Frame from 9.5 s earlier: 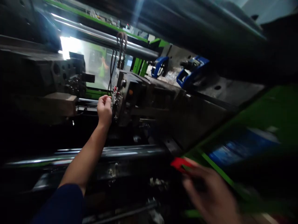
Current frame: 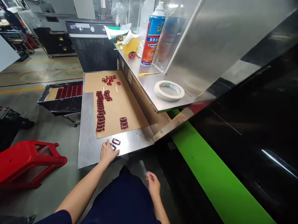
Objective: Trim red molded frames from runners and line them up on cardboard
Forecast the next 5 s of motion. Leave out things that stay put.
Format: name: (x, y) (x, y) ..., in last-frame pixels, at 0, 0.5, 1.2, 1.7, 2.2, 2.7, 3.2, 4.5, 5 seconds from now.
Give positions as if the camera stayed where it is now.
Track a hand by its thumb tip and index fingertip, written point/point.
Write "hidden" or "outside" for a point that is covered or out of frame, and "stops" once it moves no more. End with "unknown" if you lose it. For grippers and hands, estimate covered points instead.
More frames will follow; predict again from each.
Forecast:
red and black molded frame: (113, 146) (108, 148) (107, 141) (110, 142) (109, 143) (109, 144) (109, 144) (102, 141) (115, 114)
small metal clippers: (138, 134) (139, 135) (99, 138) (110, 129) (111, 133) (111, 134) (111, 134) (114, 139) (133, 143)
left hand: (117, 150)/(108, 140) (111, 149)/(107, 139) (103, 130)/(108, 136) (105, 143)/(109, 127) (106, 144)/(108, 123) (106, 144)/(108, 124) (107, 146)/(108, 125) (103, 141)/(102, 126) (117, 114)/(114, 111)

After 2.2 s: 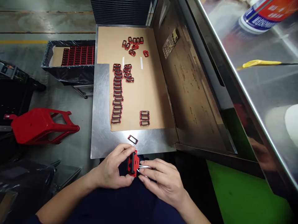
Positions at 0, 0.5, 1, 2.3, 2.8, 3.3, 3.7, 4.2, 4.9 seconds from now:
red and black molded frame: (133, 164) (132, 163) (132, 163) (123, 156) (135, 104) (131, 79) (130, 82) stops
red and black molded frame: (133, 139) (133, 139) (133, 139) (133, 139) (133, 139) (133, 139) (134, 140) (133, 147) (132, 161)
small metal clippers: (143, 167) (142, 168) (142, 168) (145, 172) (163, 165) (166, 165) (165, 168) (149, 157) (145, 166)
left hand: (130, 171)/(139, 146) (130, 171)/(138, 146) (131, 173)/(137, 147) (127, 169)/(126, 142) (140, 109)/(136, 102) (138, 81)/(128, 77) (132, 143)/(140, 136) (137, 144)/(136, 135) (133, 174)/(137, 147)
right hand: (142, 176)/(140, 173) (139, 176)/(138, 174) (139, 177)/(137, 174) (148, 175)/(147, 176) (163, 164)/(161, 169) (167, 169)/(164, 169) (166, 168)/(168, 173) (151, 161)/(149, 160) (144, 171)/(142, 171)

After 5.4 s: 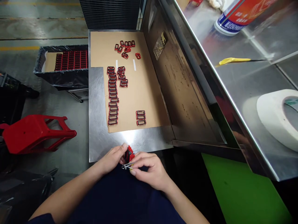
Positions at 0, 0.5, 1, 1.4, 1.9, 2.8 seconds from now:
red and black molded frame: (129, 154) (130, 164) (132, 167) (131, 165) (132, 164) (127, 159)
small metal clippers: (128, 166) (142, 165) (142, 171) (142, 170) (142, 171) (142, 162)
left hand: (127, 145)/(130, 156) (129, 175)/(133, 150) (133, 181)/(135, 152) (133, 180)/(134, 150) (133, 178)/(136, 150) (127, 172)/(127, 147)
right hand: (132, 170)/(131, 169) (143, 171)/(141, 169) (139, 178)/(138, 176) (139, 176)/(138, 175) (139, 176)/(137, 174) (145, 167)/(147, 165)

